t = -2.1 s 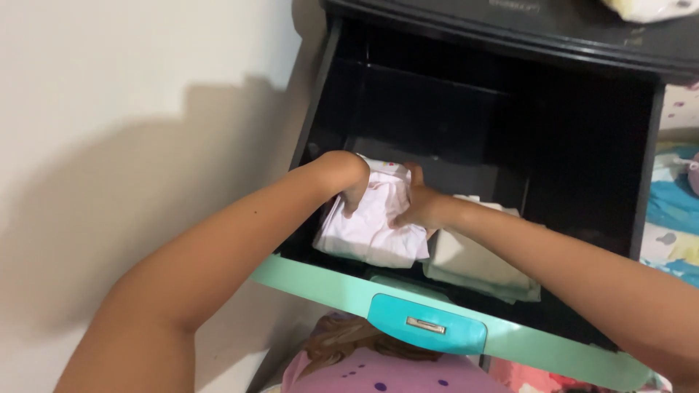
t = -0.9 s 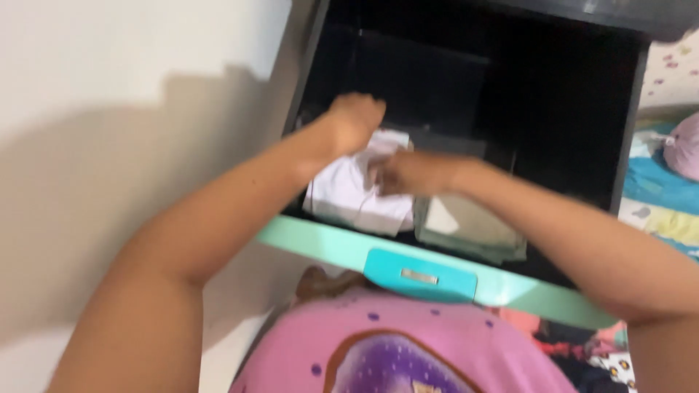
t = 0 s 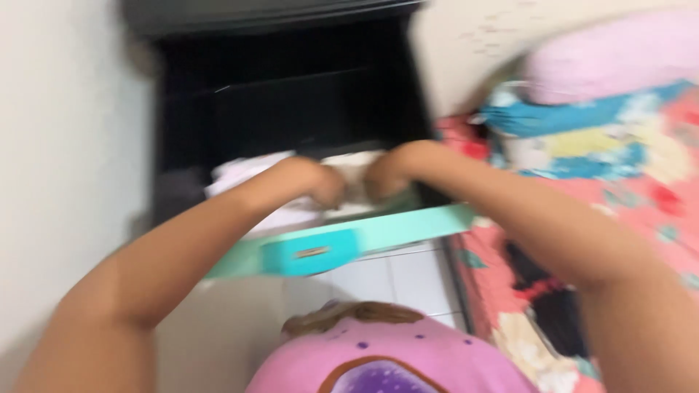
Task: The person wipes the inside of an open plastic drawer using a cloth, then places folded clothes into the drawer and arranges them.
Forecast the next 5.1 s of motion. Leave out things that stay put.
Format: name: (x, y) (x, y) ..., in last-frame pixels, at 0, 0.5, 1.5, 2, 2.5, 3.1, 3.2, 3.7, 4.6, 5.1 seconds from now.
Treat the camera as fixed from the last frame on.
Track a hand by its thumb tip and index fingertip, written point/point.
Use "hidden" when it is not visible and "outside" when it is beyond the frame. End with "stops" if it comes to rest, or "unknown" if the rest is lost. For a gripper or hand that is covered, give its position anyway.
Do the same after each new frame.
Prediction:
white daisy-print garment: hidden hidden (587, 288) (566, 310) (563, 315) (614, 274) (624, 272) (635, 227) (489, 172) (307, 131)
left hand: (340, 208)/(351, 195) (605, 170)/(662, 116) (583, 286)/(583, 270) (565, 297)/(554, 286) (551, 300)/(555, 297) (614, 261)/(633, 276) (624, 252)/(651, 266) (664, 217)/outside (440, 158)/(481, 134) (281, 104)/(279, 100)
right hand: (378, 202)/(361, 198) (649, 174)/(695, 128) (610, 303)/(627, 298) (572, 306)/(588, 304) (581, 303)/(591, 311) (643, 269)/(660, 260) (645, 258)/(665, 247) outside (531, 118)/(503, 83) (311, 114)/(315, 119)

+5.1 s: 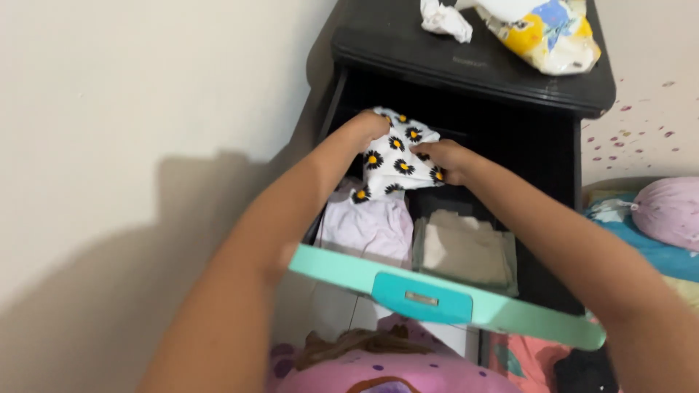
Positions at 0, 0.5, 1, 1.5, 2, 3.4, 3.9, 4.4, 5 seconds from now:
white daisy-print garment: (398, 158) (383, 151) (383, 148) (377, 152) (374, 158) hidden hidden hidden hidden
left hand: (385, 127)/(383, 123) (368, 145)/(355, 119) (381, 142)/(380, 116) (384, 154)/(381, 124) (411, 159)/(403, 136) outside outside outside outside
right hand: (412, 146)/(412, 151) (388, 155)/(412, 151) (380, 156)/(387, 124) (377, 160)/(387, 134) (421, 150)/(421, 134) outside outside outside outside

